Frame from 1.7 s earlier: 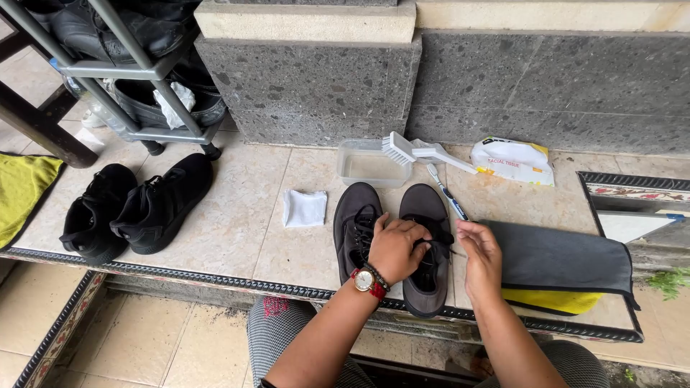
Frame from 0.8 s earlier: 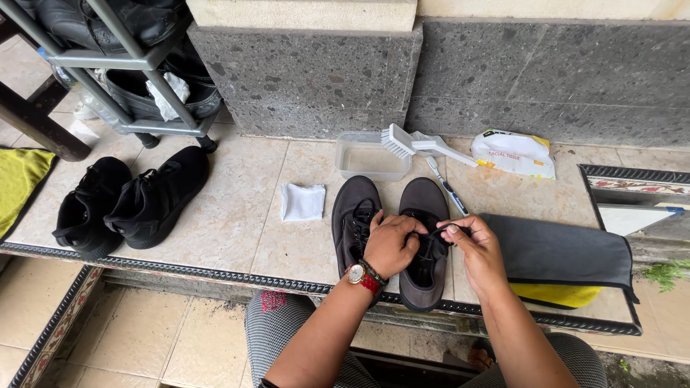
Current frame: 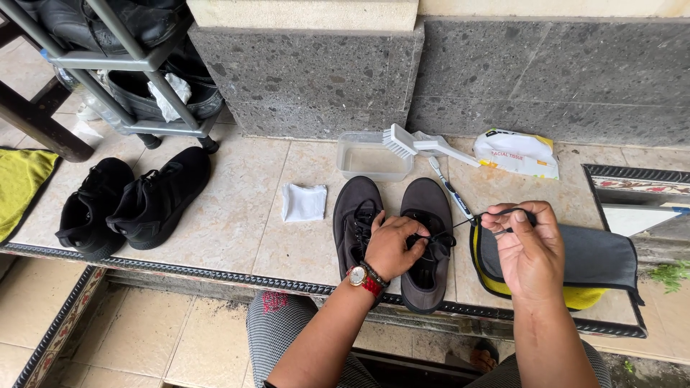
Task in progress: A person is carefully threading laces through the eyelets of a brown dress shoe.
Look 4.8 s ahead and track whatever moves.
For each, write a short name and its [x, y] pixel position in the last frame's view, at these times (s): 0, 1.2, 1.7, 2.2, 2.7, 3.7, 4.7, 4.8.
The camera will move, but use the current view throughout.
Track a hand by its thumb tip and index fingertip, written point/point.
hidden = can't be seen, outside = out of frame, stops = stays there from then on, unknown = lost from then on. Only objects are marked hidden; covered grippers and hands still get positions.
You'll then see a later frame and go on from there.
black shoelace: [461, 223] [458, 227] [455, 235] [439, 228] [437, 234] [428, 237] [425, 230] [425, 230]
left hand: [423, 243]/[424, 236] [419, 232]/[420, 229] [420, 233]/[426, 227] [419, 228]/[426, 226] [427, 235]/[425, 233] [314, 200]/[309, 193] [356, 221]/[344, 209] [398, 242]/[390, 223]
right hand: [519, 215]/[519, 211] [487, 220]/[492, 216] [463, 242]/[467, 232] [431, 241]/[434, 235] [446, 238]/[440, 236] [575, 228]/[583, 219] [421, 252]/[438, 235] [428, 248]/[439, 234]

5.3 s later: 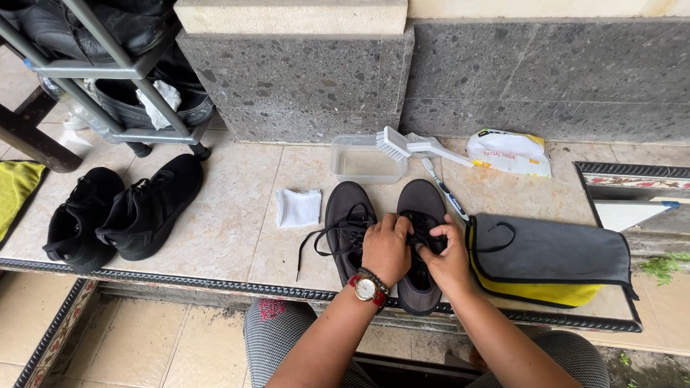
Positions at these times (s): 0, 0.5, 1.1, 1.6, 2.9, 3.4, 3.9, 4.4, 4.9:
black shoelace: [420, 230] [420, 230] [418, 230] [419, 230] [422, 232] [425, 229] [404, 226] [421, 231] [413, 229]
left hand: [406, 247]/[407, 234] [398, 242]/[399, 230] [403, 240]/[400, 231] [404, 240]/[406, 225] [417, 238]/[417, 230] [422, 239]/[420, 235] [369, 212]/[366, 203] [420, 238]/[419, 237] [399, 219]/[399, 218]
right hand: [419, 248]/[431, 234] [433, 246]/[437, 234] [426, 242]/[433, 237] [427, 249]/[445, 234] [427, 249]/[433, 249] stops

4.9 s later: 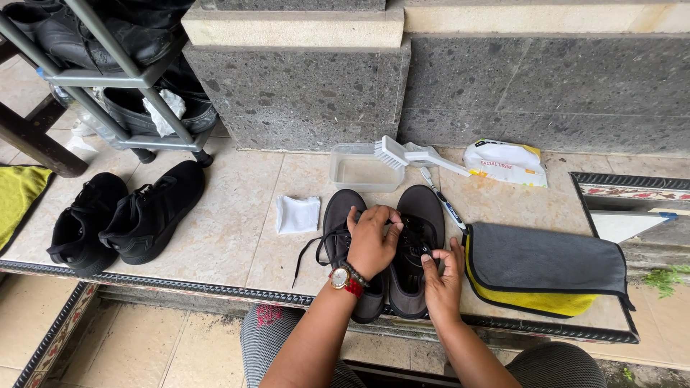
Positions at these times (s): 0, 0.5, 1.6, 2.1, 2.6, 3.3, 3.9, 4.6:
black shoelace: [411, 235] [410, 235] [407, 241] [410, 242] [423, 236] [423, 237] [411, 233] [426, 238]
left hand: [397, 226]/[397, 225] [395, 224]/[393, 225] [390, 270]/[386, 237] [397, 250]/[385, 226] [412, 246]/[410, 231] [418, 246]/[413, 238] [379, 215]/[383, 227] [421, 253]/[415, 234]
right hand: [426, 259]/[429, 257] [427, 258]/[430, 258] [441, 250]/[442, 252] [448, 244]/[451, 246] [449, 248]/[452, 249] [424, 243]/[429, 239] [442, 237]/[444, 237] [457, 229]/[456, 238]

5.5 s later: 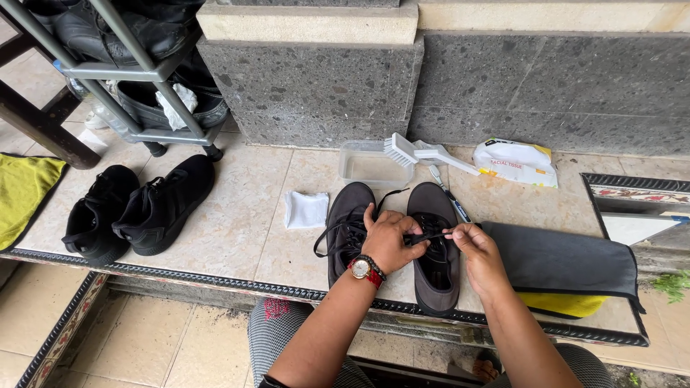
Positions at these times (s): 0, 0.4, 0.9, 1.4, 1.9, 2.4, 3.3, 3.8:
right hand: [457, 230]/[452, 232] [472, 223]/[480, 217] [442, 236]/[442, 233] [468, 226]/[478, 221] [429, 243]/[434, 238] [479, 237]/[484, 237] [429, 254]/[434, 248] [443, 247]/[450, 232]

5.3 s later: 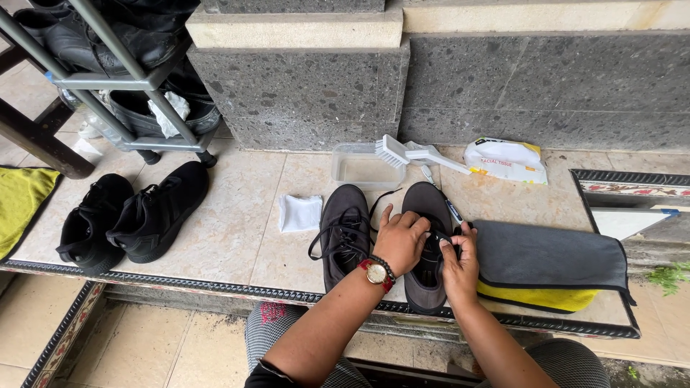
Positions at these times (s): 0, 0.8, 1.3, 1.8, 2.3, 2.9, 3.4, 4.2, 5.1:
black shoelace: [431, 233] [426, 230] [423, 228] [428, 232] [416, 226] [427, 234] [423, 228] [415, 224] [418, 224]
left hand: [428, 234]/[425, 230] [422, 224]/[419, 223] [424, 225]/[416, 207] [429, 232]/[427, 231] [401, 212]/[401, 214] [425, 242]/[426, 231] [416, 225]/[416, 224] [389, 211]/[390, 210] [399, 211]/[404, 207]
right hand: [444, 242]/[447, 243] [444, 243]/[448, 244] [445, 243]/[449, 244] [445, 244]/[448, 245] [443, 243]/[457, 236] [442, 242]/[460, 231] [442, 242]/[450, 230] [441, 242]/[443, 229] [442, 240]/[434, 220]

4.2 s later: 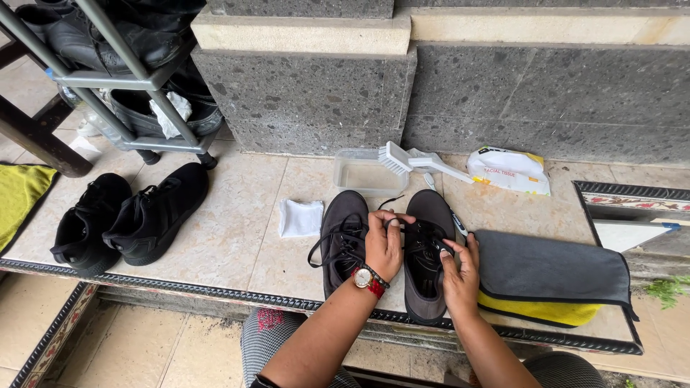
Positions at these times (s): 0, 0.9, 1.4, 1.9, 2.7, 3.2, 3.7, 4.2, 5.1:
black shoelace: [418, 234] [421, 234] [414, 230] [425, 232] [432, 235] [426, 237] [435, 240] [418, 235] [429, 238]
left hand: [392, 220]/[393, 219] [402, 220]/[407, 216] [383, 224]/[384, 216] [413, 248]/[415, 207] [419, 247]/[417, 223] [399, 226]/[407, 220] [421, 253]/[415, 236] [394, 221]/[394, 212] [416, 241]/[409, 238]
right hand: [444, 253]/[446, 239] [444, 250]/[437, 230] [431, 243]/[432, 233] [443, 234]/[442, 233] [455, 226]/[451, 218] [439, 246]/[438, 235] [467, 223]/[462, 227] [430, 251]/[432, 241] [451, 241]/[446, 240]

